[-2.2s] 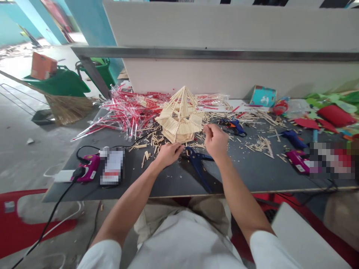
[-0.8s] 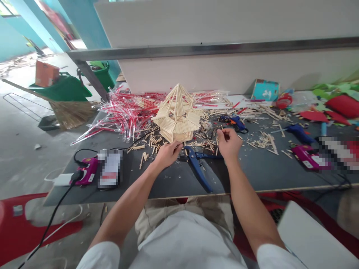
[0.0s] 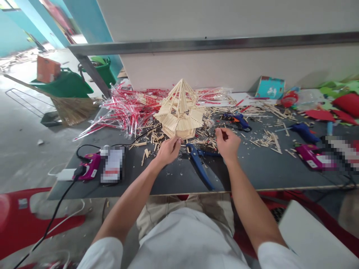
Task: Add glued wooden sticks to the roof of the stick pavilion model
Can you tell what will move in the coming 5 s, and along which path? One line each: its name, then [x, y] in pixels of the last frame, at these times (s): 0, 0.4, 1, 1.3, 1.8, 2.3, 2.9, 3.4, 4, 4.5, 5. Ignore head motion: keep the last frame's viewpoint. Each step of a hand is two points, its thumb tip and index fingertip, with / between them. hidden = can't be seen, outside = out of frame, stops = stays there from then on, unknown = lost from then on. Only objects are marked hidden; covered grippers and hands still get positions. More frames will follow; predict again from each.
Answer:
thin wooden stick: hidden [179, 134] [175, 108] [179, 116] [180, 108] [178, 112] [175, 111] [181, 113] [185, 115] [181, 115] [181, 116]
left hand: [180, 141]/[183, 143] [181, 137]/[183, 137] [179, 111]/[176, 113] [182, 117]/[179, 120] [184, 112]/[182, 114] [181, 114]/[177, 117] [178, 115]/[174, 113] [180, 114]/[177, 114] [187, 114]/[183, 113] [180, 112]/[176, 115] [182, 113]/[179, 119]
right hand: [217, 130]/[216, 130] [205, 119]/[204, 121] [189, 98]/[190, 100] [189, 105]/[189, 106] [188, 106]/[186, 106] [207, 84]/[203, 88] [192, 97]/[190, 96] [192, 118]/[189, 118] [183, 122]/[186, 127] [185, 123]/[188, 130] [184, 122]/[187, 130]

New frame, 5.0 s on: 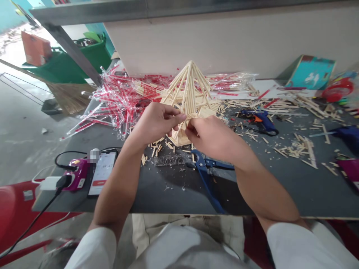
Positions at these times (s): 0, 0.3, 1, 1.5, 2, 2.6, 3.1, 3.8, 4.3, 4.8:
wooden stick pavilion model: [188, 102] [188, 101] [188, 102] [188, 101] [188, 102] [188, 105] [189, 105] [195, 107] [185, 117] [186, 108]
thin wooden stick: [186, 120] [186, 120] [186, 120] [186, 121] [188, 120] [186, 117] [183, 116] [180, 114] [174, 121] [169, 128]
left hand: [188, 117]/[183, 124] [189, 118]/[183, 124] [187, 118]/[182, 125] [188, 120]/[182, 125] [189, 121]/[181, 127] [188, 119]/[181, 126] [186, 119]/[181, 123] [183, 117]/[180, 121] [181, 116]/[176, 121] [180, 120]/[180, 123]
right hand: [189, 129]/[193, 139] [190, 129]/[195, 140] [189, 129]/[194, 137] [188, 130]/[191, 137] [192, 126]/[195, 132] [210, 99]/[210, 92] [211, 104]/[211, 106] [224, 107]/[227, 105] [183, 95]/[174, 96] [187, 89]/[179, 95]

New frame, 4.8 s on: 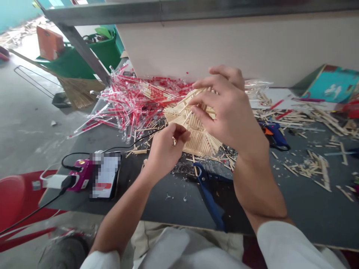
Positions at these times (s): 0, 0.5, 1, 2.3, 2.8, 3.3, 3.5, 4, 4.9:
thin wooden stick: [174, 140] [184, 129] [186, 122] stops
left hand: [187, 133]/[187, 135] [187, 129]/[186, 129] [185, 129]/[186, 129] [190, 131]/[194, 132] [188, 129]/[193, 134] [189, 129]/[187, 123] [188, 129]/[185, 120] stops
right hand: [198, 104]/[189, 109] [197, 106]/[189, 109] [195, 108]/[188, 110] [195, 109]/[189, 110] [196, 109]/[189, 110] [198, 109]/[185, 101] [198, 109]/[188, 105] [195, 113]/[186, 109] [198, 111]/[186, 109]

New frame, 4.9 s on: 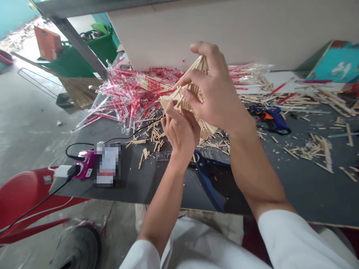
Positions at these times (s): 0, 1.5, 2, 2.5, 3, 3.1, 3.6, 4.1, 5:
thin wooden stick: [179, 103] [180, 103] [180, 103] [180, 103] [178, 122] [178, 125] [177, 144] [192, 152] [193, 148]
left hand: [184, 112]/[179, 101] [183, 112]/[178, 101] [182, 112]/[178, 99] [182, 112]/[179, 100] [182, 113]/[177, 102] [179, 115]/[177, 105] [172, 144]/[178, 145] [190, 154]/[190, 160] [191, 152]/[192, 154]
right hand: [189, 90]/[177, 89] [188, 92]/[175, 90] [187, 91]/[178, 90] [189, 92]/[174, 89] [178, 100]/[185, 63] [188, 96]/[201, 40] [213, 152]/[210, 147] [196, 155]/[193, 152] [193, 152]/[193, 151]

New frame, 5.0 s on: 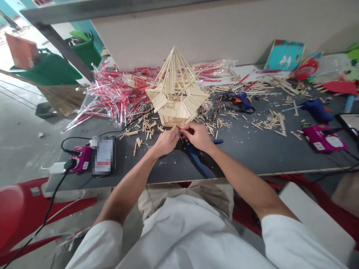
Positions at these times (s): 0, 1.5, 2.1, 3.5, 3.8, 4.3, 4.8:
left hand: [179, 133]/[179, 135] [178, 134]/[179, 136] [178, 134]/[179, 136] [178, 130]/[179, 131] [174, 128]/[174, 125] [173, 128]/[174, 125] [175, 129]/[176, 128]
right hand: [179, 131]/[180, 131] [179, 132]/[179, 132] [178, 132]/[179, 132] [177, 140]/[179, 137] [186, 130]/[186, 128] [191, 126]/[190, 124] [192, 126]/[190, 124]

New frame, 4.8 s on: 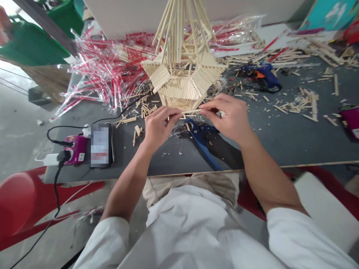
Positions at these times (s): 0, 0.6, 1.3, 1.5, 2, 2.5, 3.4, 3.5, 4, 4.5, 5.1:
blue-handled cutters: [202, 139] [201, 138] [211, 132] [205, 131] [199, 130] [197, 130] [195, 129] [195, 129] [195, 128] [196, 129] [191, 127]
thin wooden stick: [191, 111] [197, 110] [197, 106] [196, 107] [195, 114] [194, 114] [193, 113] [193, 113] [192, 113] [188, 115] hidden
left hand: [181, 115]/[183, 114] [182, 115]/[182, 117] [181, 115]/[180, 117] [183, 117]/[181, 118] [186, 120]/[185, 122] [185, 120]/[185, 122] [184, 119]/[184, 122] [184, 119]/[184, 121] [184, 118]/[184, 120] [185, 118]/[184, 119] [184, 119]/[180, 129]
right hand: [203, 110]/[200, 107] [200, 156]/[209, 126] [213, 145]/[212, 140] [205, 145]/[205, 144] [197, 145]/[196, 137] [196, 146]/[196, 135] [196, 144]/[195, 134] [196, 144]/[195, 134] [195, 141]/[197, 143] [197, 142]/[197, 141] [197, 142]/[196, 148]

